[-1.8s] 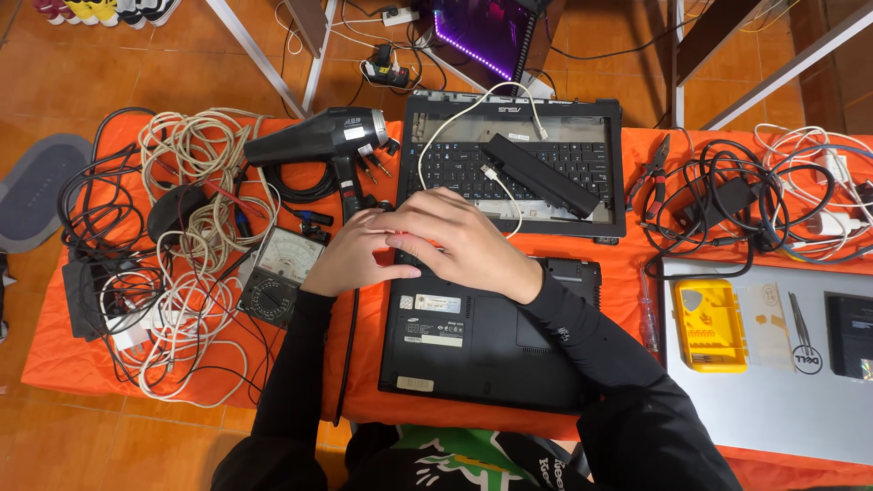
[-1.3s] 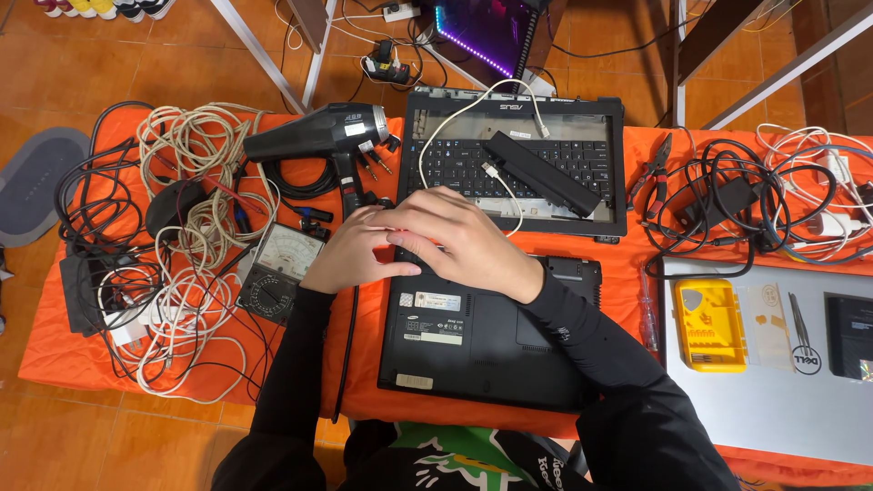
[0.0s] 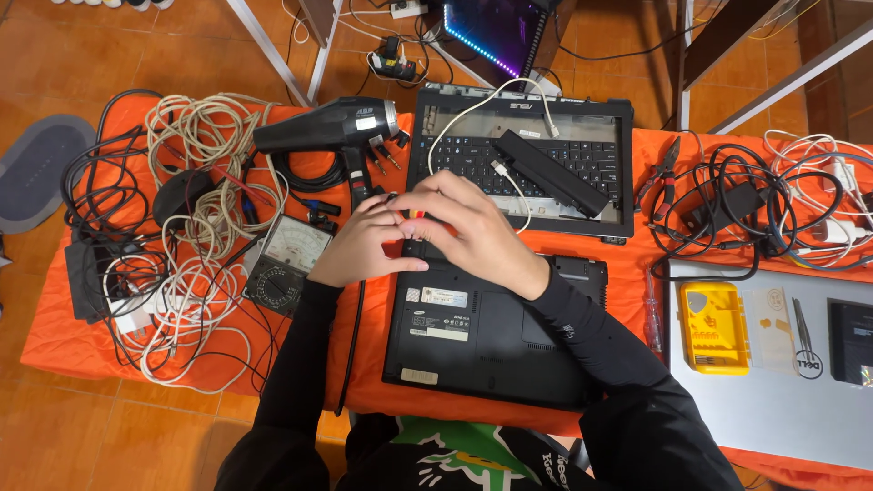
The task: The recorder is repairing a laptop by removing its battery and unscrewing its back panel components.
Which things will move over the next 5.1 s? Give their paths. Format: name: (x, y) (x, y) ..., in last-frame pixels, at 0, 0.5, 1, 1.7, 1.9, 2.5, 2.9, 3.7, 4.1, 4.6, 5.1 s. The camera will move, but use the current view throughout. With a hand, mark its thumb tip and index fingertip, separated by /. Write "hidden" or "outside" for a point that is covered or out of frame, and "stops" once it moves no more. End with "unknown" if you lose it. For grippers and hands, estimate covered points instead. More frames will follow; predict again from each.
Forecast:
right hand: (408, 227)/(396, 204) (412, 220)/(395, 194) (411, 221)/(394, 200) (412, 216)/(393, 183) (408, 219)/(393, 182) (412, 216)/(401, 186) (412, 219)/(394, 187) (414, 223)/(394, 192) stops

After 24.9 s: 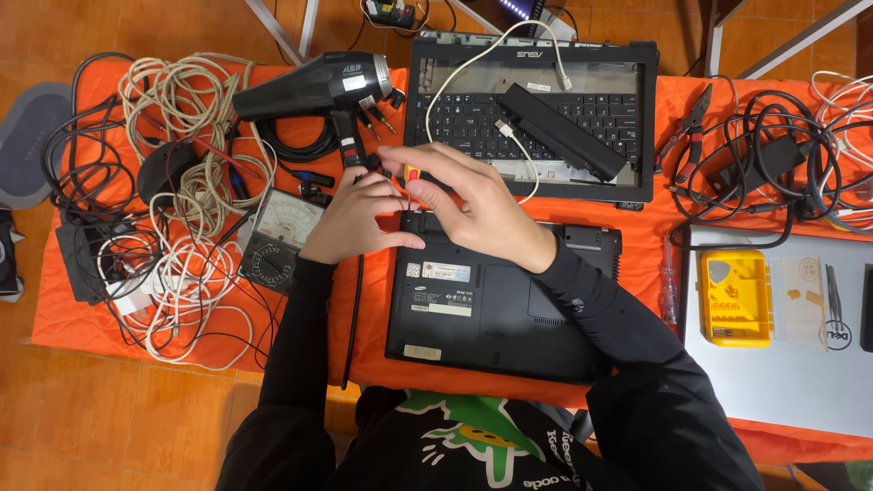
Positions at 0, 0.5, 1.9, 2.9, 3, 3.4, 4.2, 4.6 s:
right hand: (410, 190)/(387, 158) (402, 200)/(386, 178) (403, 197)/(385, 174) (403, 196)/(381, 170) (403, 196)/(383, 171) (404, 197)/(383, 170) (401, 199)/(382, 166) (413, 184)/(395, 147)

